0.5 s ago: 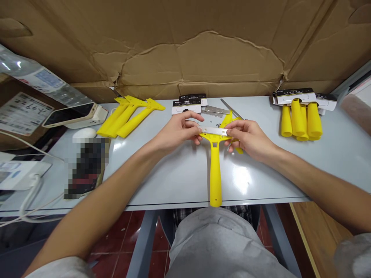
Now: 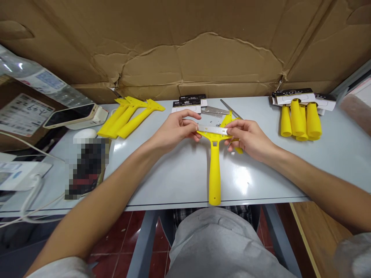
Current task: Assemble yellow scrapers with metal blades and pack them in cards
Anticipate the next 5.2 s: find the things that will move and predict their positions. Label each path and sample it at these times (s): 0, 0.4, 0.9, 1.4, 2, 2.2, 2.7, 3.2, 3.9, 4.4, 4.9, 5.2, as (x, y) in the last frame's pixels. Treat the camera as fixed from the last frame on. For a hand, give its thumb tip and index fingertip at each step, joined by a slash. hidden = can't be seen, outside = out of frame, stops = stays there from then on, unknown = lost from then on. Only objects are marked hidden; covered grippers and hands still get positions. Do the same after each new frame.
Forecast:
yellow scraper handle: (215, 168) (216, 167) (218, 169) (218, 170) (217, 168) (217, 167) (219, 166) (219, 165) (223, 162) (219, 158) stops
yellow scraper cover plate: (227, 120) (227, 120) (227, 120) (227, 120) (227, 120) (227, 120) (227, 120) (227, 120) (227, 120) (227, 120) (237, 127) (237, 121)
left hand: (200, 130)/(200, 120) (204, 129)/(201, 121) (212, 134)/(205, 126) (211, 134)/(204, 125) (210, 133)/(202, 124) (209, 133)/(202, 124) (207, 133)/(202, 123) (205, 130)/(199, 120) (206, 129)/(198, 119) (201, 126)/(195, 117) stops
right hand: (225, 131)/(224, 130) (222, 133)/(225, 131) (221, 133)/(223, 132) (224, 133)/(222, 129) (224, 133)/(222, 136) (224, 133)/(222, 137) (225, 132)/(225, 136) (225, 130)/(222, 133) (226, 123)/(228, 133) (233, 137)/(243, 134) (242, 134)/(244, 132) (244, 130)/(240, 123)

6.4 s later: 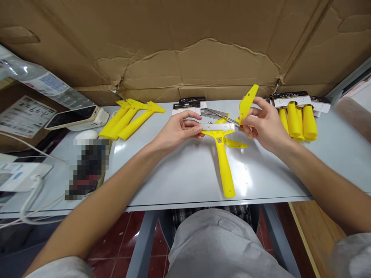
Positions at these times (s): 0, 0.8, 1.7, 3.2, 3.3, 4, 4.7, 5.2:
yellow scraper cover plate: (248, 103) (245, 107) (231, 121) (242, 139) (243, 145) (243, 145) (238, 137) (235, 104)
right hand: (237, 120)/(241, 104) (237, 112)/(250, 92) (239, 107)/(244, 108) (237, 133)/(248, 122) (237, 136)/(244, 128) (242, 146)/(258, 145) (251, 139)/(258, 140) (246, 114)/(247, 116)

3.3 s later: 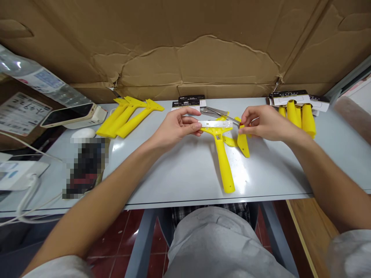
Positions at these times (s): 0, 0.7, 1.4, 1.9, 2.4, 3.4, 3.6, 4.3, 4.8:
metal scraper blade: (217, 124) (216, 124) (217, 124) (217, 125) (205, 126) (218, 122) (220, 121) stops
yellow scraper cover plate: (243, 144) (242, 143) (237, 135) (235, 101) (217, 124) (217, 127) stops
left hand: (207, 126)/(199, 116) (206, 127)/(199, 116) (207, 128)/(199, 117) (207, 128)/(200, 118) (208, 128)/(201, 117) (210, 127)/(205, 124) (209, 128)/(204, 124) (209, 129)/(205, 126) (211, 127)/(207, 127)
right hand: (236, 134)/(243, 126) (241, 145)/(257, 144) (250, 138)/(257, 139) (246, 113)/(247, 115) (229, 127)/(230, 130) (227, 129)/(227, 125) (229, 119)/(228, 113) (227, 126)/(228, 119) (228, 126)/(229, 119)

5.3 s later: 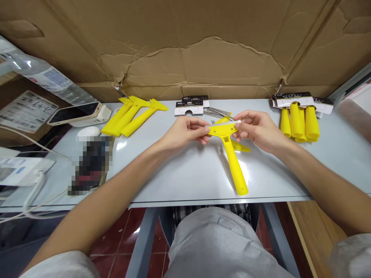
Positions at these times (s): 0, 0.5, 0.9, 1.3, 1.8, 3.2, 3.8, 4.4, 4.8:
yellow scraper handle: (232, 159) (233, 159) (231, 160) (229, 162) (225, 163) (233, 155) (231, 156) (230, 164) (229, 167)
metal scraper blade: (224, 124) (224, 124) (223, 124) (222, 125) (224, 126) (231, 118) (230, 119) (228, 126) (227, 129)
yellow scraper cover plate: (223, 130) (223, 130) (222, 130) (222, 131) (221, 132) (229, 124) (228, 126) (226, 131) (224, 135)
small metal screw: hidden hidden hidden hidden hidden (199, 122) (201, 124) (202, 123) (209, 127)
left hand: (216, 131)/(213, 129) (215, 131)/(213, 129) (214, 130)/(213, 122) (214, 130)/(211, 124) (214, 129)/(206, 123) (196, 116)/(194, 115) (198, 127)/(204, 127) (199, 125)/(203, 123) (209, 127)/(209, 124)
right hand: (231, 127)/(233, 120) (231, 129)/(233, 121) (230, 130)/(233, 122) (229, 130)/(234, 124) (228, 133)/(230, 133) (238, 128)/(245, 133) (237, 128)/(242, 133) (236, 132)/(240, 140) (232, 137)/(237, 142)

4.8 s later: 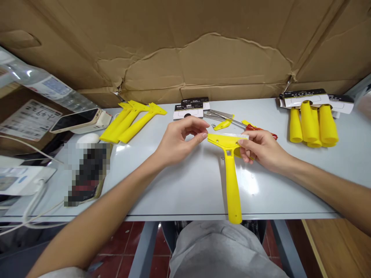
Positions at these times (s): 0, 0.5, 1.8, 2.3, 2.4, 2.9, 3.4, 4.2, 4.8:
yellow scraper handle: (231, 178) (230, 180) (228, 185) (228, 183) (227, 183) (226, 186) (221, 162) (214, 144) (197, 134)
metal scraper blade: (228, 134) (230, 137) (228, 141) (227, 140) (227, 140) (227, 142) (233, 126) (231, 128) (216, 116)
yellow scraper cover plate: (225, 141) (227, 144) (225, 147) (226, 146) (225, 146) (225, 149) (229, 131) (226, 132) (211, 119)
small metal screw: (208, 133) (216, 140) (215, 146) (216, 145) (216, 145) (218, 136) (221, 128) hidden hidden
left hand: (208, 134)/(208, 129) (214, 141)/(214, 140) (213, 146)/(212, 133) (217, 144)/(213, 135) (218, 143)/(213, 135) (217, 145)/(212, 137) (222, 144)/(212, 127) (215, 148)/(223, 124) (206, 135)/(210, 121)
right hand: (234, 145)/(240, 149) (231, 145)/(237, 151) (231, 151)/(233, 154) (231, 150)/(234, 154) (231, 151)/(233, 154) (229, 153)/(231, 157) (233, 136)/(236, 140) (223, 147)/(222, 143) (243, 120)/(241, 126)

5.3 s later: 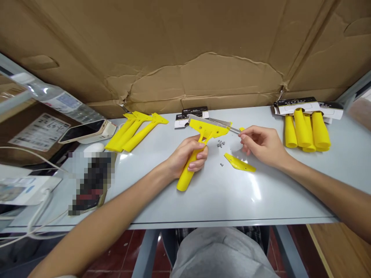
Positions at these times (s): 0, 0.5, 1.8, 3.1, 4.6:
yellow scraper handle: (194, 158) (194, 159) (197, 159) (196, 164) (201, 169)
metal scraper blade: (210, 121) (211, 124) (213, 123) (215, 127) (217, 130)
yellow scraper cover plate: (208, 128) (209, 130) (211, 131) (213, 134) (215, 138)
small metal screw: (201, 127) (201, 129) (203, 130) (206, 134) hidden
small metal screw: (221, 164) (221, 164) (222, 168) (232, 144) (227, 145)
left hand: (210, 146)/(203, 145) (209, 148)/(203, 150) (211, 149)/(205, 150) (213, 153)/(206, 157) (219, 157)/(215, 157)
right hand: (237, 138)/(239, 140) (238, 142)/(237, 143) (223, 167)/(224, 169) (234, 146)/(232, 145) (231, 145)/(229, 145)

